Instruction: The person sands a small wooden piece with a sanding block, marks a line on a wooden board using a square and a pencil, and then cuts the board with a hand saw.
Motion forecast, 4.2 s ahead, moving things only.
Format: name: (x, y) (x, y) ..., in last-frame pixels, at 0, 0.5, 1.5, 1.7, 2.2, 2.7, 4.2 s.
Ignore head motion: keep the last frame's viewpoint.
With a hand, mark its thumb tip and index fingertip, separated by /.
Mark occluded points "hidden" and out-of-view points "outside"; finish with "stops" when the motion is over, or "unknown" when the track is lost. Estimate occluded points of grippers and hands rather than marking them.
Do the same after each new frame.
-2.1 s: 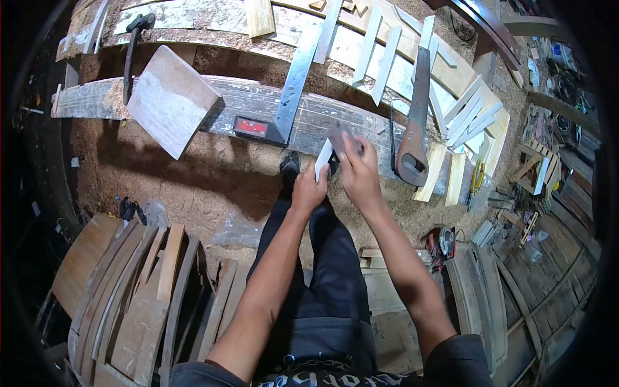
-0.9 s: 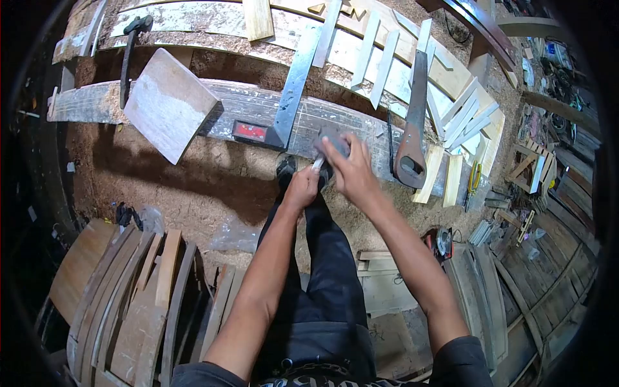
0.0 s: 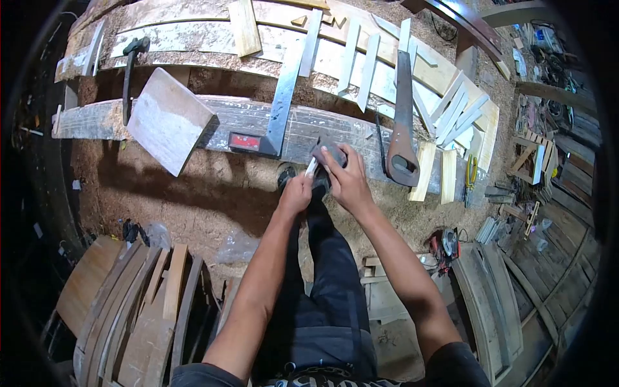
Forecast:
dark sanding block: (329, 155) (344, 134) hidden hidden (346, 139) (341, 139) (270, 37)
pale mitred wooden strip: (311, 167) (299, 161) (336, 145) (349, 135) (346, 129) (336, 134) (361, 137)
left hand: (311, 173)/(309, 181) (304, 170)/(312, 172) (350, 140)/(352, 139) (362, 142)/(363, 142) (358, 147)/(351, 118) (350, 149)/(342, 116) (273, 47)/(262, 16)
right hand: (330, 170)/(324, 148) (342, 159)/(351, 134) (355, 169)/(360, 158) (360, 166)/(373, 154) (366, 158)/(381, 149) (359, 159)/(373, 142) (298, 45)/(306, 31)

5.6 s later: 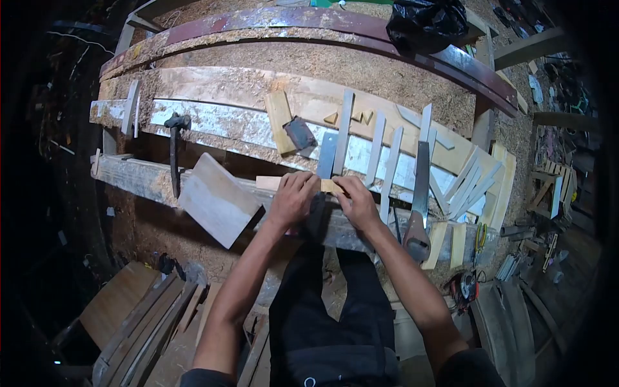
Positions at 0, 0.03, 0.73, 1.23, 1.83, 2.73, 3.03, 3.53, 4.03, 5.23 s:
pale mitred wooden strip: (385, 203) (385, 203) (385, 203) (385, 203) (385, 203) (385, 203) (385, 203) (382, 218) (381, 232) (397, 168)
tan wooden slat with angled end: (301, 184) (300, 189) (311, 222) (331, 221) stops
metal try square with red label: (324, 169) (324, 169) (324, 169) (324, 169) (319, 188) (288, 227) (268, 243) (302, 195) stops
left hand: (311, 193)/(316, 176) (309, 199)/(315, 182) (320, 236)/(328, 224) (317, 236)/(309, 220) (304, 243)/(301, 227) (284, 279)/(280, 263) (276, 292)/(269, 280) (297, 252)/(296, 237) (298, 248)/(296, 230) (368, 195)/(368, 185)
right hand: (337, 194)/(336, 179) (335, 200)/(335, 185) (347, 240)/(346, 233) (357, 236)/(364, 227) (354, 235)/(361, 231) (355, 236)/(361, 233) (356, 237)/(362, 233) (383, 252)/(390, 247) (402, 244)/(412, 242) (390, 193)/(400, 189)

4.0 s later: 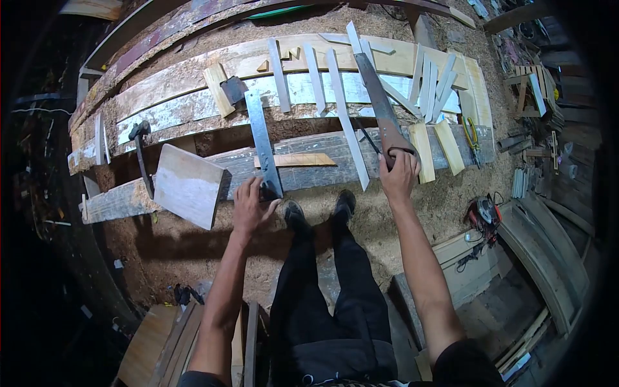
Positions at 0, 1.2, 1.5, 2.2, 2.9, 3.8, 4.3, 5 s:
pale mitred wooden strip: (355, 153) (339, 80) (340, 69) (343, 75) stops
hand saw with wooden handle: (386, 116) (383, 112) (383, 112) (378, 109) (430, 122) (441, 132) stops
pale mitred wooden strip: (400, 98) (400, 98) (400, 98) (400, 98) (400, 98) (385, 83) (382, 77) (401, 67)
pale mitred wooden strip: (368, 53) (368, 53) (368, 53) (368, 53) (368, 53) (368, 53) (368, 53) (366, 67)
left hand: (273, 200)/(262, 178) (317, 111)/(312, 100) (315, 92)/(311, 82) (363, 105)/(358, 100) (429, 121)/(425, 118) (376, 96)/(365, 98) (383, 97)/(370, 100) (373, 104)/(371, 103)
right hand: (383, 157)/(393, 151) (342, 104)/(352, 99) (340, 83)/(351, 80) (382, 124)/(400, 105) (433, 140)/(450, 131) (397, 103)/(399, 89) (396, 93)/(400, 83) (390, 103)/(389, 94)

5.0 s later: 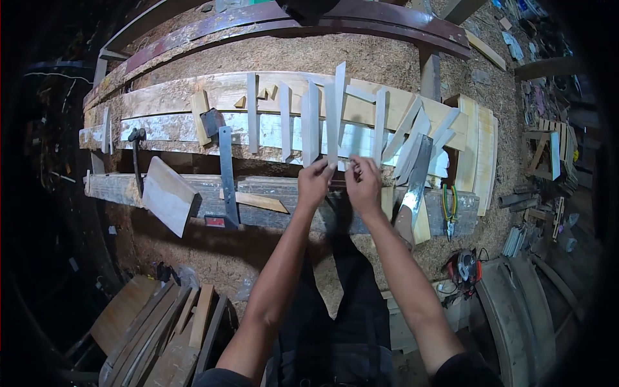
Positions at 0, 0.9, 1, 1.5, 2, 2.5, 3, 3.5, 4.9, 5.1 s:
tan wooden slat with angled end: (255, 200) (255, 200) (255, 200) (255, 200) (255, 200) (255, 200) (255, 200) (249, 198) (274, 197) (274, 196)
dark pencil: (336, 208) (336, 208) (336, 208) (336, 208) (336, 208) (315, 192) (354, 127) (354, 150) stops
pale mitred wooden strip: (332, 124) (315, 121) (314, 118) (319, 120) (341, 114) (346, 116) stops
left hand: (334, 164)/(335, 160) (323, 161)/(325, 157) (321, 156)/(324, 152) (330, 158)/(331, 154) (331, 144)/(328, 135) (292, 196)/(292, 185) (307, 153)/(307, 146) (282, 202)/(281, 191) (289, 209)/(288, 195) (290, 209)/(288, 196)
right hand: (349, 167)/(352, 156) (334, 168)/(334, 169) (333, 163)/(333, 164) (342, 165)/(343, 165) (345, 155)/(349, 152) (325, 197)/(326, 190) (355, 136)/(359, 132) (310, 198)/(314, 187) (380, 234)/(398, 226) (384, 237)/(401, 230)

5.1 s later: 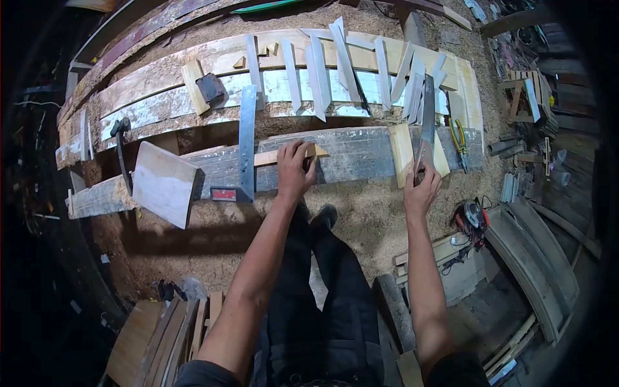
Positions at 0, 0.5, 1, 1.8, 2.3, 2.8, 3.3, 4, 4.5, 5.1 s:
hand saw with wooden handle: (427, 138) (429, 140) (325, 176) (323, 179) (323, 176) (324, 174) (330, 171) (323, 174) stops
right hand: (411, 173)/(426, 163) (419, 179)/(430, 172) (322, 217)/(334, 201) (322, 218)/(334, 204) (323, 215)/(335, 201) stops

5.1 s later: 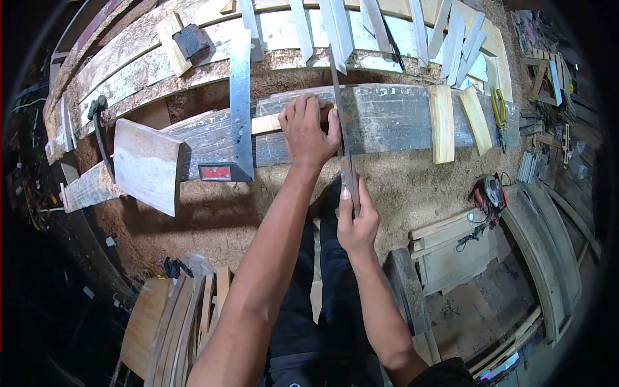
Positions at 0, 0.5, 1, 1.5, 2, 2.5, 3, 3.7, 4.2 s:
hand saw with wooden handle: (344, 139) (344, 136) (346, 153) (343, 132) (345, 147) (343, 125) (343, 127) (343, 130) (341, 119)
right hand: (343, 195)/(356, 178) (342, 192)/(355, 175) (347, 205)/(360, 186) (343, 184)/(355, 164) (345, 199)/(358, 179) (342, 178)/(356, 159) (342, 180)/(358, 162) (345, 182)/(357, 162) (341, 176)/(355, 157)

